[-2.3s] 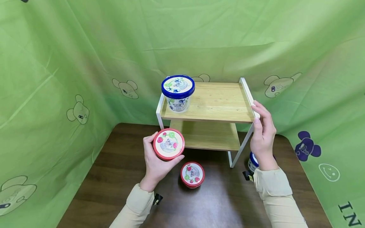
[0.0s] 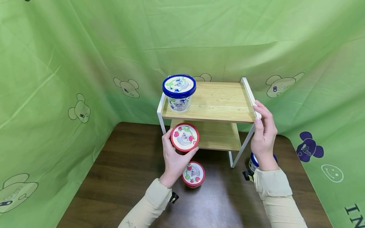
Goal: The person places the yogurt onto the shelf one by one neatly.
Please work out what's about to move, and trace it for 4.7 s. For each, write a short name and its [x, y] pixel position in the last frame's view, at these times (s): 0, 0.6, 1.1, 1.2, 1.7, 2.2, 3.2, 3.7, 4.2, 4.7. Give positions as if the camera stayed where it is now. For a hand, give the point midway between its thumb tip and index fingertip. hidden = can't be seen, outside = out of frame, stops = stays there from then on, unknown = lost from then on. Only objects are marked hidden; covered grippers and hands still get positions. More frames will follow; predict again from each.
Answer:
red-lidded strawberry yogurt cup: [185, 138] [186, 135] [186, 132] stops
left hand: [189, 138] [190, 134] [190, 130] [189, 130] [189, 128] [188, 127] [186, 125] [183, 123] [185, 125] [180, 133]

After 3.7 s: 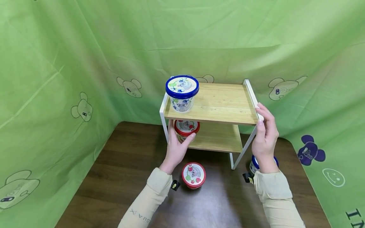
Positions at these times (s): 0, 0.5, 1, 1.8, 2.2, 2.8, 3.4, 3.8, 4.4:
left hand: [185, 124] [187, 126] [182, 134] [167, 129] [166, 124] [169, 110] [175, 111] stops

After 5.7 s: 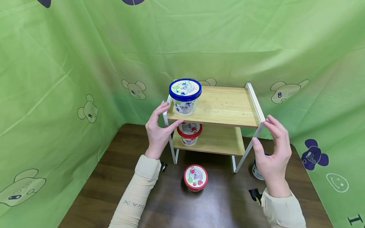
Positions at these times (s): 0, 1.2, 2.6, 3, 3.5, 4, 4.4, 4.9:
right hand: [266, 129] [230, 150] [203, 168] [197, 175] [197, 178] stops

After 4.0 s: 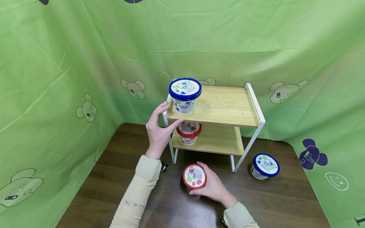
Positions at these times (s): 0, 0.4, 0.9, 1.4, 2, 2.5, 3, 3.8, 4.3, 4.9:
red-lidded strawberry yogurt cup: [194, 177] [194, 177] [194, 177] [195, 177] [197, 174] [201, 169] [202, 166] [206, 159] [210, 155] [215, 150]
right hand: [197, 178] [197, 179] [196, 179] [197, 179] [200, 176] [202, 169] [204, 168] [208, 159] [214, 155] [220, 149]

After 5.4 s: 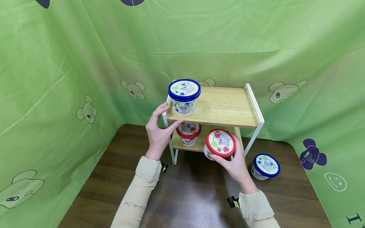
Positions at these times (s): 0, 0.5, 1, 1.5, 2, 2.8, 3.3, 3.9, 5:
red-lidded strawberry yogurt cup: [220, 144] [221, 142] [224, 138] [224, 136] stops
right hand: [224, 144] [227, 142] [229, 137] [230, 133] [228, 133] [228, 132] [232, 131] [235, 134] [236, 145]

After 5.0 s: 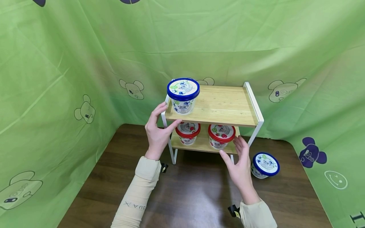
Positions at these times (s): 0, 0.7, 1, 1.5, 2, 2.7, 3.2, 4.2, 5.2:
right hand: [235, 145] [245, 147] [248, 147] [256, 148] [264, 148] [271, 149] [272, 151] [271, 157] [272, 160]

